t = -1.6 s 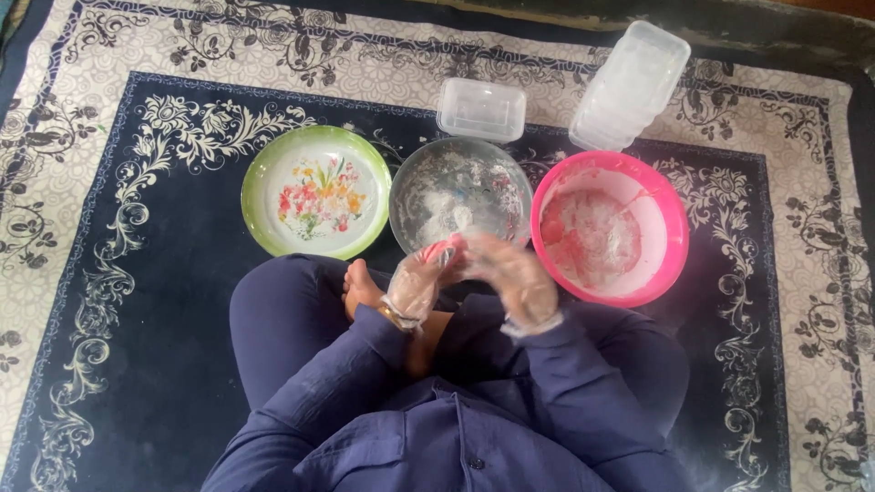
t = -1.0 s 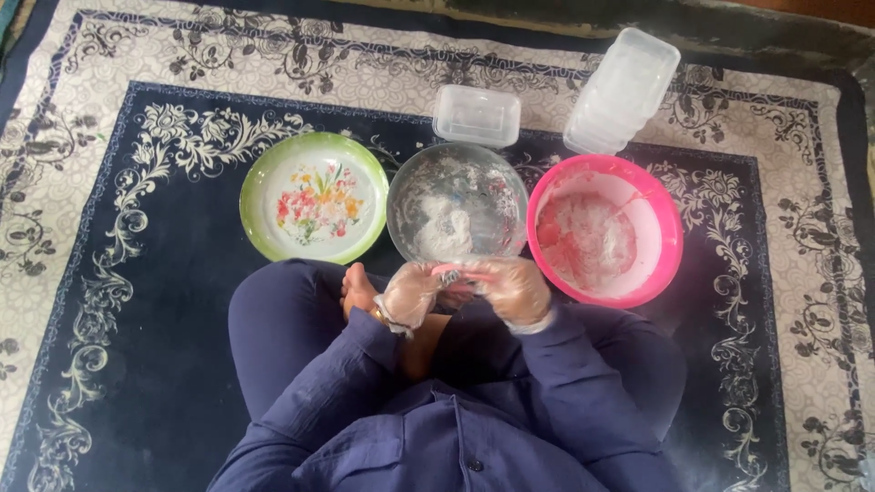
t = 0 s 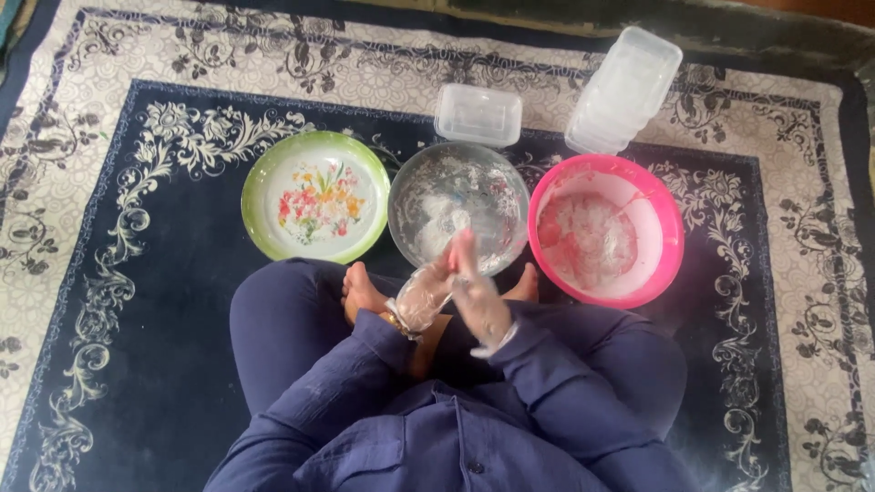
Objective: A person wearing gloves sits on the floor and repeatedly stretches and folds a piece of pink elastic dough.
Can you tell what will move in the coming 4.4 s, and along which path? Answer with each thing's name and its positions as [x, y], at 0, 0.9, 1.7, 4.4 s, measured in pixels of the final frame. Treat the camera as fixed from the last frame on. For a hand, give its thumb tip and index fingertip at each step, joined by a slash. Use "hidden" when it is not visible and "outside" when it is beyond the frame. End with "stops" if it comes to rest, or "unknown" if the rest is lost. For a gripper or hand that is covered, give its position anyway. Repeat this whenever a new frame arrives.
pink elastic dough: [458, 251] [459, 267] [482, 228] [489, 330]
left hand: [447, 253]/[464, 239] [459, 275]/[462, 267] [440, 241]/[443, 236] [479, 341]/[500, 324]
right hand: [538, 260]/[476, 237] [473, 286]/[460, 260] [532, 222]/[523, 232] [462, 343]/[478, 299]

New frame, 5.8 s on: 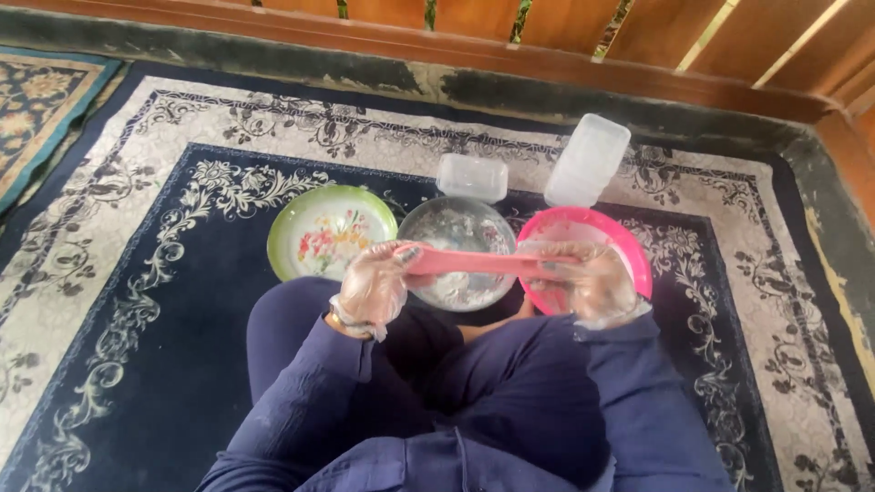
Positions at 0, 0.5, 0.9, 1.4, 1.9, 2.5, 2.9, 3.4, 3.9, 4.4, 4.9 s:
pink elastic dough: [474, 262] [471, 203] [455, 177] [459, 189] [471, 184] [478, 167] [446, 192] [455, 206] [475, 186] [477, 180] [451, 206]
left hand: [418, 248]/[423, 248] [452, 219]/[463, 197] [459, 177]/[457, 172] [462, 193]/[460, 193] [430, 173]/[438, 176] [446, 193]/[463, 172] [451, 189]/[450, 187] [463, 198]/[460, 202] [424, 181]/[429, 183] [466, 216]/[463, 186] [459, 204]/[459, 194]
right hand: [550, 263]/[535, 245] [469, 206]/[462, 196] [477, 193]/[483, 141] [459, 198]/[457, 183] [521, 193]/[512, 179] [477, 162]/[480, 151] [498, 178]/[485, 158] [470, 224]/[468, 191] [528, 180]/[515, 168] [476, 166]/[495, 144] [477, 200]/[479, 149]

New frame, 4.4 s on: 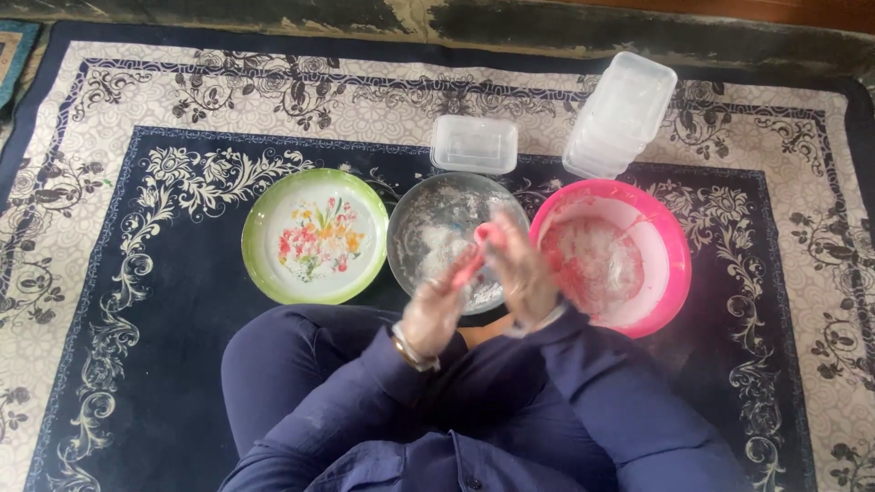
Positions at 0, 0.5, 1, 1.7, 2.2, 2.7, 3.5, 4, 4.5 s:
pink elastic dough: [479, 250] [449, 269] [449, 284] [479, 236] [456, 260] [459, 280] [475, 245] [485, 229] [439, 252]
left hand: [468, 289]/[461, 248] [458, 269]/[458, 252] [457, 290]/[452, 286] [421, 252]/[431, 243] [462, 279]/[461, 244] [463, 276]/[465, 272] [413, 239]/[424, 244] [435, 265]/[444, 237] [430, 252]/[439, 242]
right hand: [476, 245]/[498, 206] [480, 300]/[479, 232] [462, 296]/[447, 284] [523, 236]/[523, 219] [477, 261]/[452, 231] [447, 296]/[441, 262] [537, 250]/[526, 237] [515, 238]/[509, 218] [478, 287]/[463, 256]

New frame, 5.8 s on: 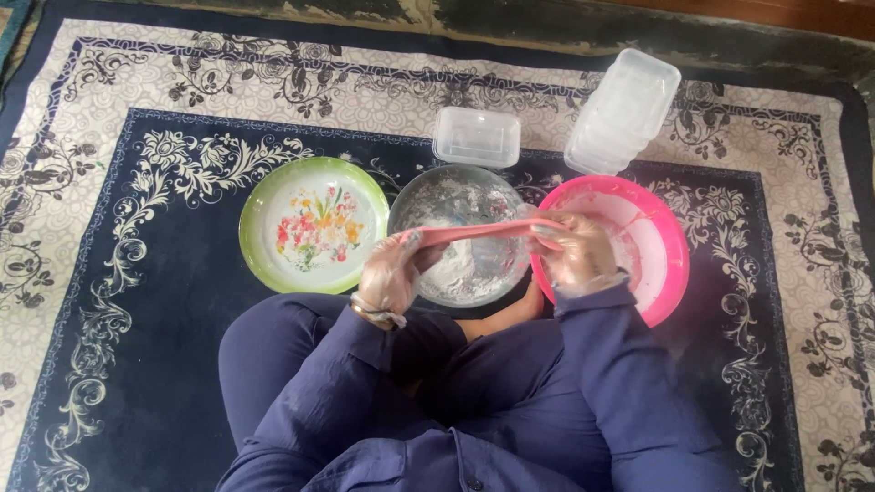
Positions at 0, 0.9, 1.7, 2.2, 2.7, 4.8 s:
pink elastic dough: [481, 230] [463, 254] [479, 250] [485, 227] [450, 249] [463, 248]
left hand: [418, 233]/[428, 234] [451, 246]/[477, 255] [434, 240]/[439, 245] [434, 243]/[444, 229] [451, 250]/[453, 242] [458, 247]/[468, 232]
right hand: [542, 236]/[539, 219] [467, 288]/[471, 229] [526, 266]/[512, 246] [527, 232]/[528, 214] [498, 267]/[485, 245] [473, 258]/[470, 245]

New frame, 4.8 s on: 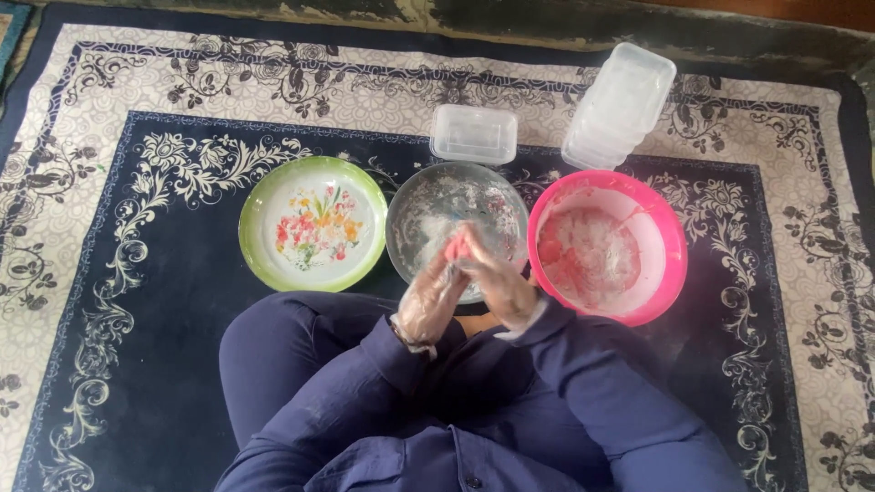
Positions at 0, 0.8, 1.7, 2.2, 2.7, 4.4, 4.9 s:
pink elastic dough: [458, 246] [458, 264] [484, 222] [449, 244] [461, 264] [448, 247] [466, 267]
left hand: [454, 245]/[463, 230] [465, 267]/[460, 263] [439, 236]/[445, 230] [446, 246]/[443, 227] [471, 267]/[466, 265] [442, 244]/[447, 240] [488, 278]/[478, 265]
right hand: [468, 256]/[465, 243] [467, 276]/[453, 263] [509, 235]/[507, 217] [503, 254]/[485, 214] [457, 283]/[445, 260] [530, 291]/[485, 224] [470, 285]/[456, 258]

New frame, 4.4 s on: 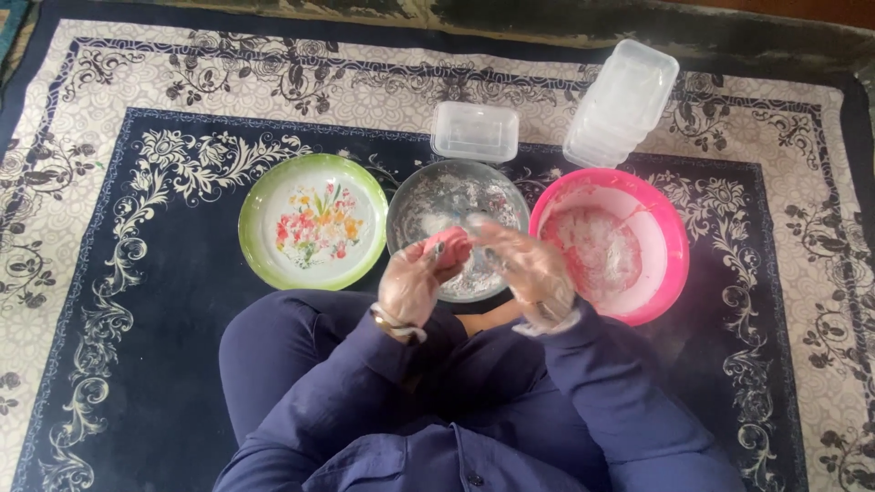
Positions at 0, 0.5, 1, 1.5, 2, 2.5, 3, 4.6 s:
pink elastic dough: [448, 246] [467, 267] [493, 284] [492, 279] [486, 237] [458, 244] [458, 268] [449, 250]
left hand: [441, 244]/[447, 239] [488, 278]/[479, 264] [509, 290]/[499, 278] [471, 279]/[470, 279] [431, 234]/[438, 239] [468, 259]/[468, 236] [479, 272]/[477, 265] [465, 263]/[461, 234]
right hand: [531, 291]/[485, 223] [471, 285]/[456, 257] [482, 298]/[489, 268] [526, 291]/[520, 270] [542, 234]/[534, 223] [450, 290]/[458, 220] [450, 285]/[437, 254] [474, 262]/[465, 245]

